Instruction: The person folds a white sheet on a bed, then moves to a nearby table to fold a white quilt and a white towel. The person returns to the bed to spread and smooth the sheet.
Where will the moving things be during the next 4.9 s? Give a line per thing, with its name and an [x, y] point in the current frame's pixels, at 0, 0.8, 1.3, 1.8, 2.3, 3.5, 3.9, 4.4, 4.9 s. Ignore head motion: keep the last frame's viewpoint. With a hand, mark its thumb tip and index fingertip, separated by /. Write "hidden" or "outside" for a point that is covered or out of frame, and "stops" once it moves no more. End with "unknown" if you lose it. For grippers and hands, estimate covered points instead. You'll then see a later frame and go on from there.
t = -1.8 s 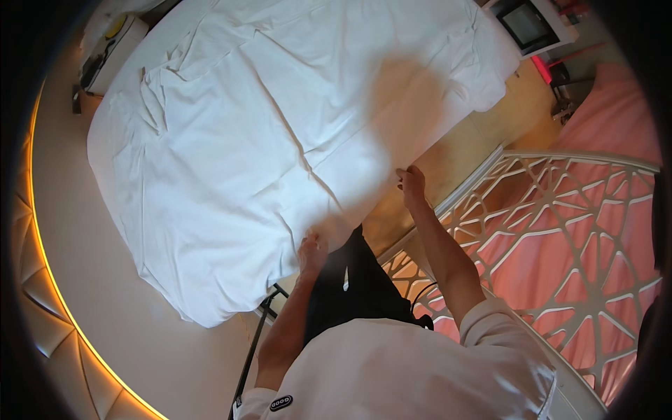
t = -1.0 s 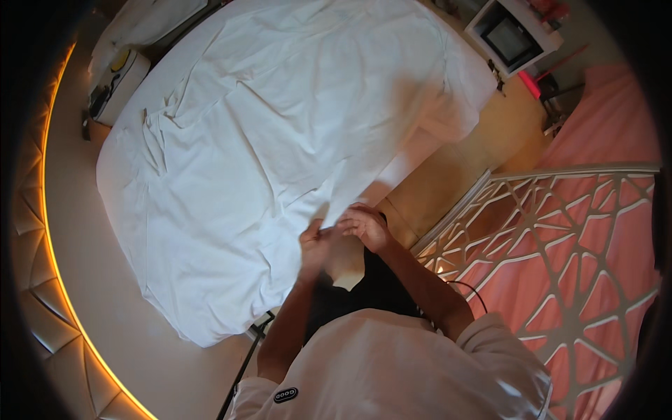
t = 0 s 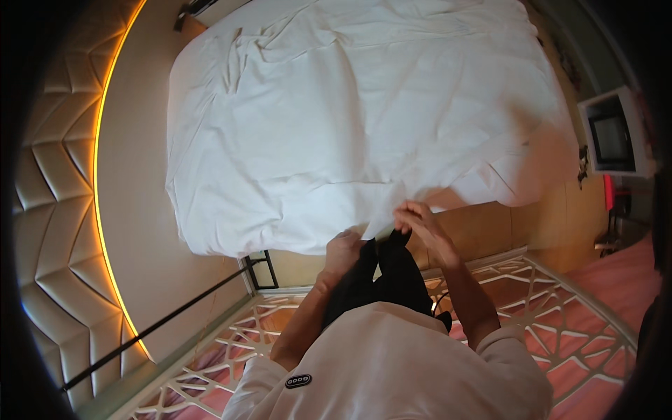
white bed sheet: [352, 110] [332, 119] [367, 124] [380, 116] [404, 111] [407, 115] [413, 121] [396, 131] [392, 140]
left hand: [363, 240]/[361, 237] [377, 247]/[377, 248] [363, 247]/[363, 245] [415, 189]/[411, 173] [373, 165]/[373, 165] [425, 210]/[421, 216] [450, 284]/[451, 285] [455, 287]/[455, 286] [467, 279]/[465, 277]
right hand: [397, 212]/[398, 216] [400, 228]/[402, 225] [438, 184]/[441, 186] [424, 162]/[423, 168] [456, 179]/[453, 186] [534, 233]/[516, 211] [538, 220]/[525, 209] [528, 212]/[518, 199] [524, 209]/[515, 202]

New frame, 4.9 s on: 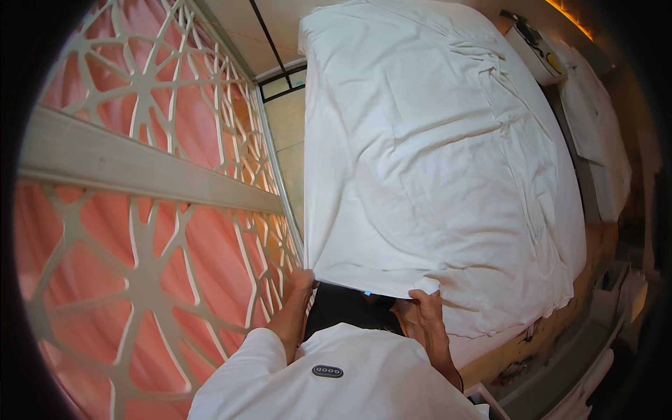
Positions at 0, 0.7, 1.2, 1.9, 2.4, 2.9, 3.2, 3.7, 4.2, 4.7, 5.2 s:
white bed sheet: [436, 157] [484, 226] [470, 225] [511, 276] [506, 275] [505, 288] [503, 298] [496, 305] [475, 315] [485, 295] [504, 292]
left hand: [308, 272]/[310, 271] [394, 308]/[395, 304] [380, 309]/[377, 302] [431, 346]/[429, 336] [396, 343]/[398, 338] [442, 368]/[444, 368] [433, 377]/[431, 370] [422, 406]/[417, 396] [403, 407]/[398, 401] [392, 401]/[386, 396] [408, 396]/[409, 397]
right hand: [411, 291]/[412, 281] [405, 322]/[399, 320] [432, 307]/[429, 297] [440, 360]/[440, 350] [457, 348]/[455, 338] [444, 391]/[447, 382] [431, 401]/[430, 398] [442, 379]/[431, 377] [461, 374]/[459, 365] [453, 382]/[452, 376] [447, 387]/[445, 382]

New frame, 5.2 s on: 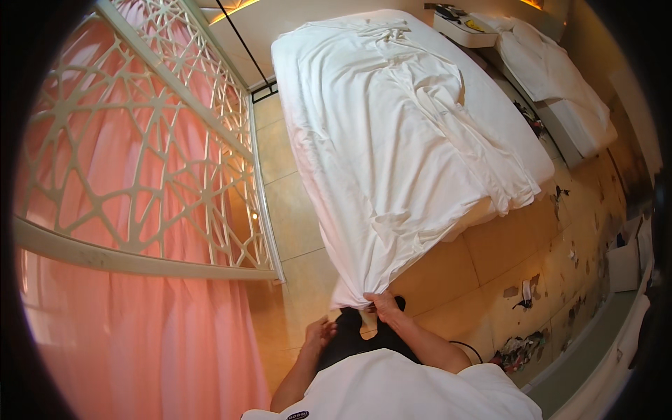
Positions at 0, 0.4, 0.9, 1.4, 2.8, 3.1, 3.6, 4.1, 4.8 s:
white bed sheet: [383, 142] [379, 136] [388, 143] [399, 150] [419, 152] [428, 141] [437, 137] [436, 127] [445, 116]
left hand: [323, 314]/[327, 320] [362, 294]/[370, 295] [369, 311]/[368, 310] [379, 311]/[390, 315] [453, 253]/[449, 235] [454, 249]/[450, 244] [459, 251]/[459, 247] [496, 209]/[486, 212] [479, 217]/[477, 222]
right hand: [363, 294]/[365, 290] [373, 303]/[374, 296] [380, 316]/[381, 312] [389, 317]/[385, 315] [436, 262]/[431, 258] [437, 268]/[433, 265] [478, 210]/[473, 208] [492, 221]/[491, 223] [512, 178]/[505, 175]

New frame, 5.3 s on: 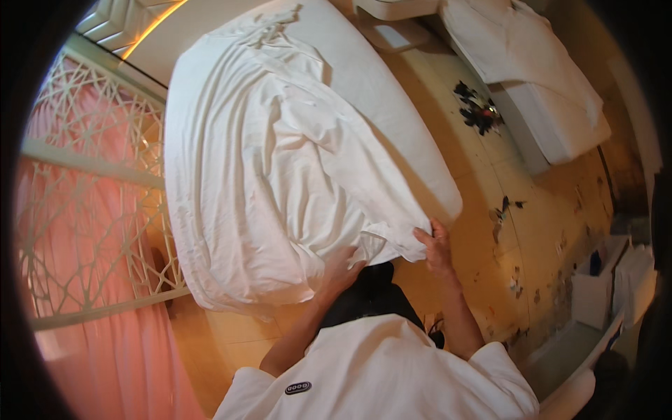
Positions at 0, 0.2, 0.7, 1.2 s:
white bed sheet: [281, 173] [276, 174] [303, 163] [350, 172]
left hand: [362, 264]/[355, 250] [406, 269]/[400, 242] [447, 238]/[448, 232] [494, 232]/[492, 230]
right hand: [417, 230]/[418, 223] [409, 243]/[408, 233] [459, 213]/[453, 202] [505, 207]/[499, 201]

